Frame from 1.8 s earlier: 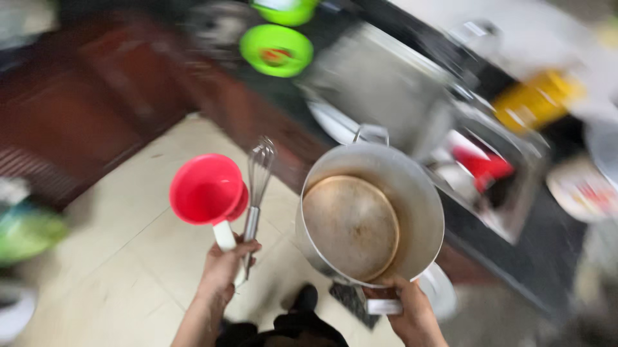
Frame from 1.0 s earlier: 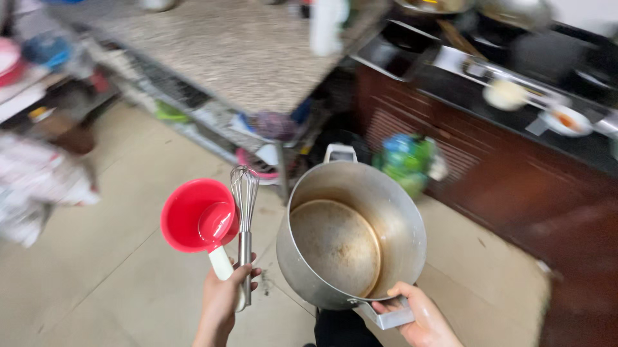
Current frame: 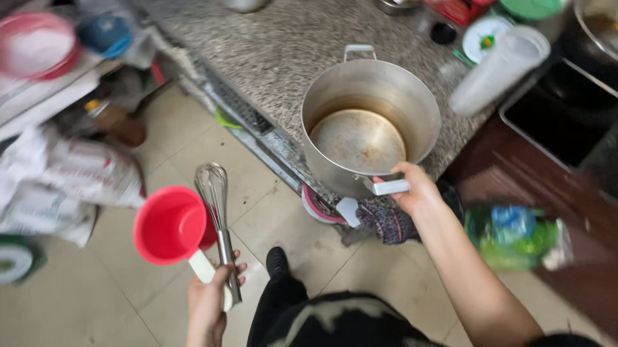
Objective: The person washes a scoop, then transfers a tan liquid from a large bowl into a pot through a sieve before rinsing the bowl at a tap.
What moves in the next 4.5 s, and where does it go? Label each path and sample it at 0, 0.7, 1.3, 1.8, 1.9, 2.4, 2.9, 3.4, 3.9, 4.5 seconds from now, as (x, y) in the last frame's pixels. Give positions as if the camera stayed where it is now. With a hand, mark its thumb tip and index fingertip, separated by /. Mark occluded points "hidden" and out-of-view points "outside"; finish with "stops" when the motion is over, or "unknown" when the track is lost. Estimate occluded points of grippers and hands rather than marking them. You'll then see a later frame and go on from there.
red scoop with white handle: (174, 227) (220, 120) (230, 119) (213, 118) (202, 115) (151, 67) (137, 19) outside outside outside
metal whisk: (219, 222) (262, 135) (279, 132) (250, 122) (237, 116) (218, 85) (220, 1) outside outside outside
small two-handled metal pot: (243, 5) (243, 5) (243, 5) (243, 5) (243, 5) (243, 5) (243, 5) (243, 5) outside outside
left hand: (229, 265)/(227, 257) (249, 174)/(249, 167) (273, 176)/(270, 168) (241, 171)/(238, 159) (223, 164)/(219, 153) (144, 111)/(146, 105) (130, 46)/(133, 44) outside outside outside
right hand: (394, 168)/(388, 166) (373, 162)/(381, 154) (312, 186)/(303, 183) (243, 171)/(238, 159) (222, 164)/(221, 152) (199, 128)/(205, 119) (203, 33)/(209, 26) outside outside outside

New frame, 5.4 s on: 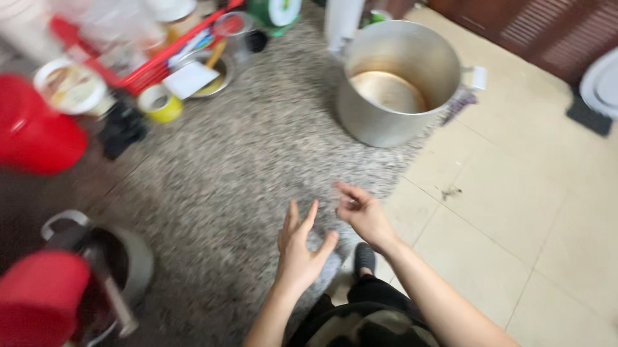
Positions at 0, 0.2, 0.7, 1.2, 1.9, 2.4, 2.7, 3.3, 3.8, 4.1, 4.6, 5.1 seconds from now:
purple patterned cloth: (461, 104) (461, 104) (461, 104) (471, 53) outside outside (459, 10) outside stops
left hand: (334, 237)/(314, 205) (410, 206)/(384, 173) (589, 92)/(582, 59) (493, 41)/(481, 34) outside outside outside outside outside outside outside outside
right hand: (340, 214)/(338, 190) (409, 188)/(414, 170) outside/(607, 85) (582, 31)/(570, 33) outside outside outside outside outside outside outside outside

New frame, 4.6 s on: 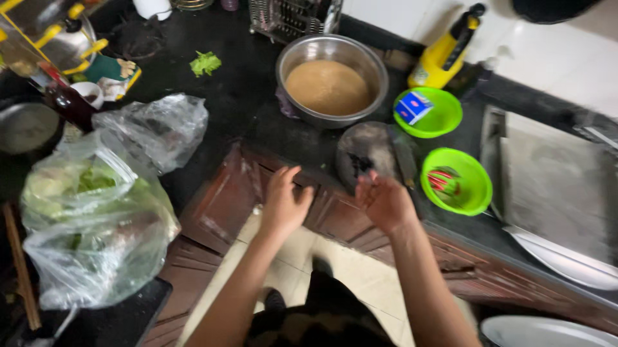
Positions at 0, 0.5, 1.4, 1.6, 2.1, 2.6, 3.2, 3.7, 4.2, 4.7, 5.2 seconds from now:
large steel bowl: (332, 81) (332, 81) (372, 66) (356, 64) (262, 139) (175, 344) outside outside hidden hidden hidden
left hand: (309, 187)/(296, 165) (311, 106)/(299, 95) (324, 29)/(324, 39) (302, 30)/(302, 40) (183, 160)/(185, 163) outside outside outside unknown
right hand: (381, 180)/(375, 177) (408, 101)/(406, 102) (427, 47)/(422, 51) (414, 37)/(409, 41) (311, 72)/(304, 75) (147, 235)/(142, 240) outside outside unknown

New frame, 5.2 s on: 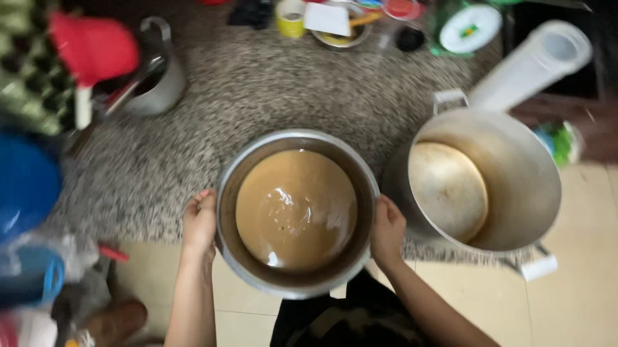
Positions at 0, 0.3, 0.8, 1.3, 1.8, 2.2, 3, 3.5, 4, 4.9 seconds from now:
large steel bowl: (297, 213) (294, 184) (313, 117) stops
left hand: (211, 191)/(213, 191) (218, 147)/(212, 145) (480, 232)/(476, 177) outside outside outside unknown
right hand: (382, 199)/(374, 195) (370, 189)/(366, 187) (451, 270)/(455, 241) outside outside outside unknown

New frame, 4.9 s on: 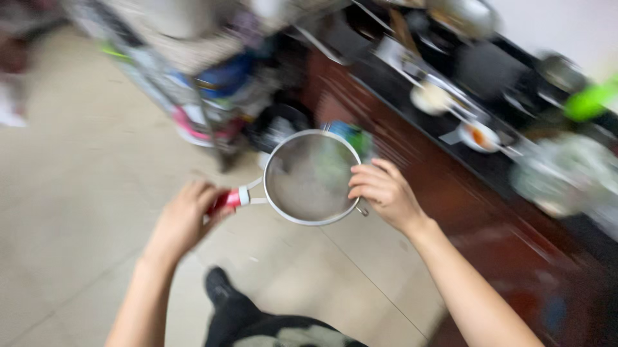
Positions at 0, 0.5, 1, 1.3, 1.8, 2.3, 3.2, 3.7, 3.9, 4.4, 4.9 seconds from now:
mesh sieve with red handle: (311, 177) (128, 114) (191, 26) outside (232, 23) (236, 29) stops
left hand: (232, 211)/(224, 192) (69, 184)/(49, 172) (111, 49)/(106, 32) outside (167, 2)/outside outside outside outside outside outside outside
right hand: (362, 192)/(354, 195) (199, 147)/(189, 150) (132, 51)/(142, 46) (138, 11)/(155, 11) (154, 14)/(161, 15) outside (191, 11)/(196, 17) outside outside outside outside

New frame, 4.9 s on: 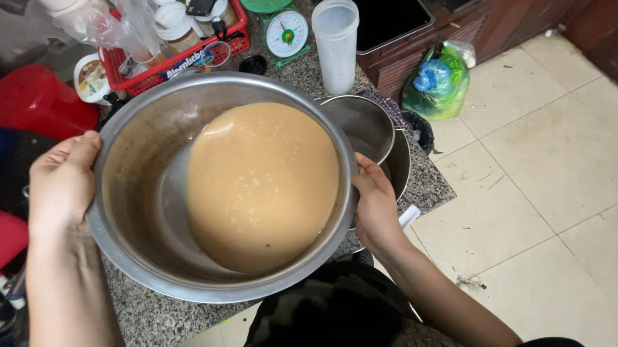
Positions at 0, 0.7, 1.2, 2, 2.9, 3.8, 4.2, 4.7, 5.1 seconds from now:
large steel bowl: (222, 187) (216, 171) (218, 163) (220, 158) (212, 148) (212, 143) (217, 140) (223, 131) (235, 115)
left hand: (92, 134)/(104, 143) (93, 109)/(106, 118) (102, 96)/(113, 105) (99, 98)/(114, 95) (83, 92)/(108, 85) (194, 227)/(150, 211) (191, 221)/(148, 203) (197, 209)/(153, 191) (208, 188)/(160, 166)
right hand: (354, 175)/(349, 156) (344, 184)/(353, 176) (346, 186)/(354, 180) (346, 182)/(347, 177) (324, 197)/(315, 195) (312, 198)/(306, 200) (309, 202)/(307, 207) (311, 199)/(303, 204) (312, 192)/(304, 199)

